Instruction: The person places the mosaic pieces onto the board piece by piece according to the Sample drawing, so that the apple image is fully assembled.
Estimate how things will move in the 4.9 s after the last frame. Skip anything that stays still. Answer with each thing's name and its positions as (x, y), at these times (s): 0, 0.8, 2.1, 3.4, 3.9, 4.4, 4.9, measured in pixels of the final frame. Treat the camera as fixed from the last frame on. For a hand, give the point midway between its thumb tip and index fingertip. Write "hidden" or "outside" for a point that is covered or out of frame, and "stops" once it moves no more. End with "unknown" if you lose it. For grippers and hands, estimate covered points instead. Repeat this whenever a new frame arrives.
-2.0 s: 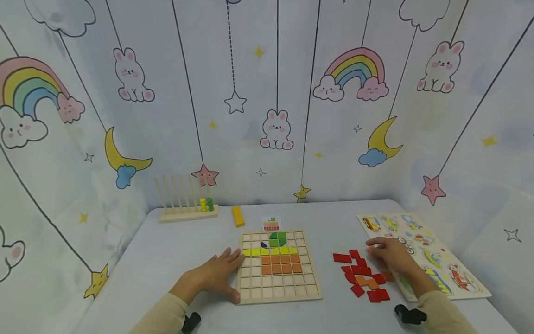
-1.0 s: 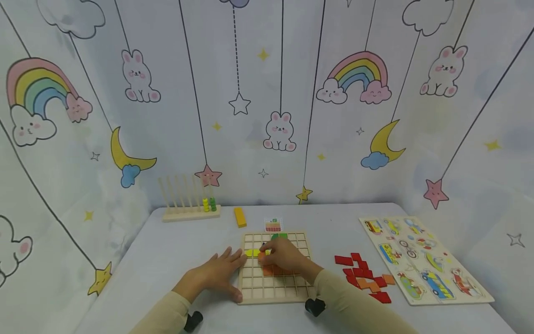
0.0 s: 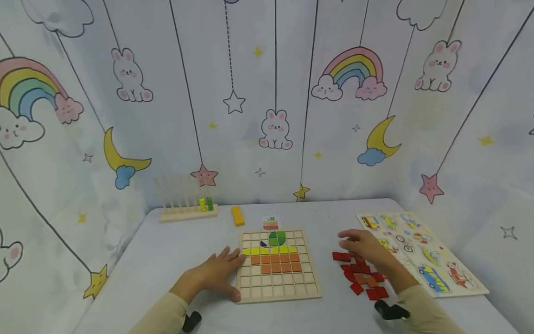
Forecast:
orange square tile: hidden hidden (263, 251) (256, 269) stops
orange square tile: (360, 278) (360, 278) (360, 278) (360, 278) (359, 278) (359, 274) (330, 238)
right hand: (338, 243) (384, 277) (264, 252) (356, 270) (360, 282) (359, 273) (332, 236)

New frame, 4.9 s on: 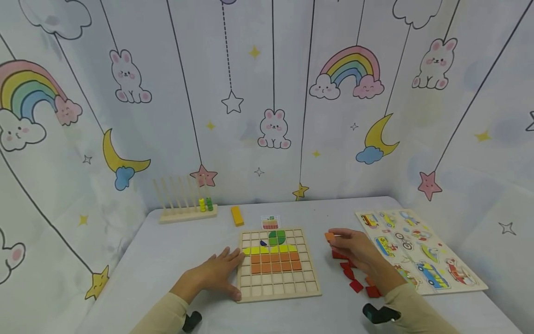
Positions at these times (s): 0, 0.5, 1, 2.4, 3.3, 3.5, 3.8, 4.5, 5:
orange square tile: (330, 237) (255, 247) (245, 260) stops
orange square tile: (371, 279) (371, 279) (371, 279) (369, 280) (325, 236) (286, 241) (251, 266) (244, 268) (244, 268)
right hand: (331, 235) (257, 248) (246, 261) (369, 285) (327, 237) (288, 243) (251, 269) (263, 256) (352, 246)

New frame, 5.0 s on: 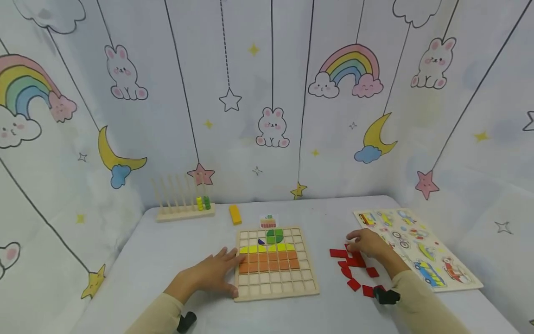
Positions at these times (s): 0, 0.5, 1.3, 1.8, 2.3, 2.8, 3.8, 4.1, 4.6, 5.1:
red square tile: (350, 247) (353, 240) (282, 237) (243, 278) stops
red square tile: (343, 254) (343, 254) (343, 254) (343, 254) (343, 254) (343, 254) (342, 253) (341, 247) (298, 231) (258, 270)
right hand: (349, 245) (355, 241) (284, 239) (244, 281) (243, 283) (246, 279) (344, 255) (339, 244) (301, 232) (258, 272)

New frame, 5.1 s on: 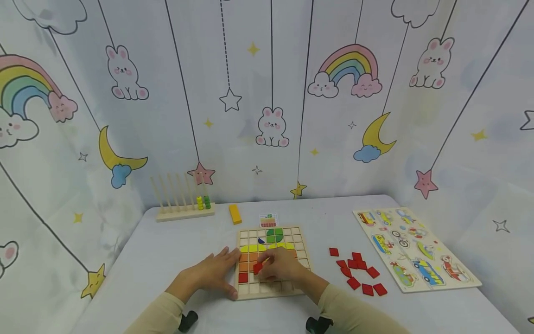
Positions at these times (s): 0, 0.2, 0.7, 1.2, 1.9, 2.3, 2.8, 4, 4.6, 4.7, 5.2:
red square tile: (334, 251) (334, 251) (334, 251) (334, 251) (333, 250) (333, 246) (313, 240) (265, 274) stops
right hand: (258, 270) (256, 281) (256, 279) (323, 231) (335, 253) (335, 247) (316, 238) (265, 276) (336, 241) (352, 244) (373, 270)

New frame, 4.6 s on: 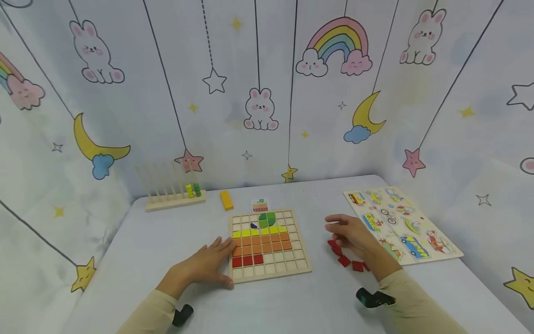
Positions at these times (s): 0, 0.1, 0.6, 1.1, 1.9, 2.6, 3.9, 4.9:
red square tile: (362, 251) (362, 251) (362, 249) (348, 231) (271, 255) stops
red square tile: (352, 245) (352, 245) (352, 245) (352, 245) (352, 245) (352, 245) (352, 243) (338, 223)
right hand: (327, 224) (343, 226) (363, 249) (349, 230) (270, 258) (274, 254) (354, 248) (339, 222)

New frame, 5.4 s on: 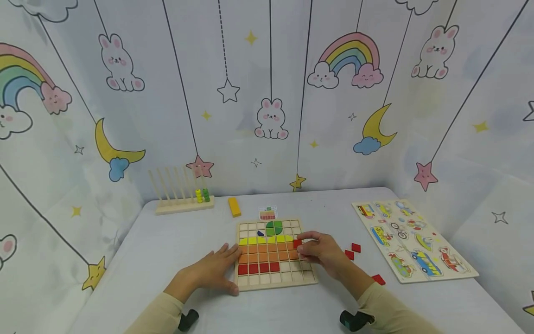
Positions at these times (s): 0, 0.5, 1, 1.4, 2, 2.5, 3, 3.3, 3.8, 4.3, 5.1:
red square tile: (297, 243) (287, 262) (284, 265) stops
red square tile: (355, 248) (355, 248) (355, 248) (356, 247) (357, 245) (333, 232) (304, 248) (298, 262) stops
red quarter-circle tile: (340, 255) (340, 255) (340, 255) (340, 255) (340, 255) (340, 255) (340, 255) (340, 255) (340, 255) (338, 255) (322, 234)
right hand: (299, 243) (285, 264) (284, 266) (336, 233) (357, 249) (336, 230) (308, 247) (298, 262) (303, 260) (342, 255) (326, 233)

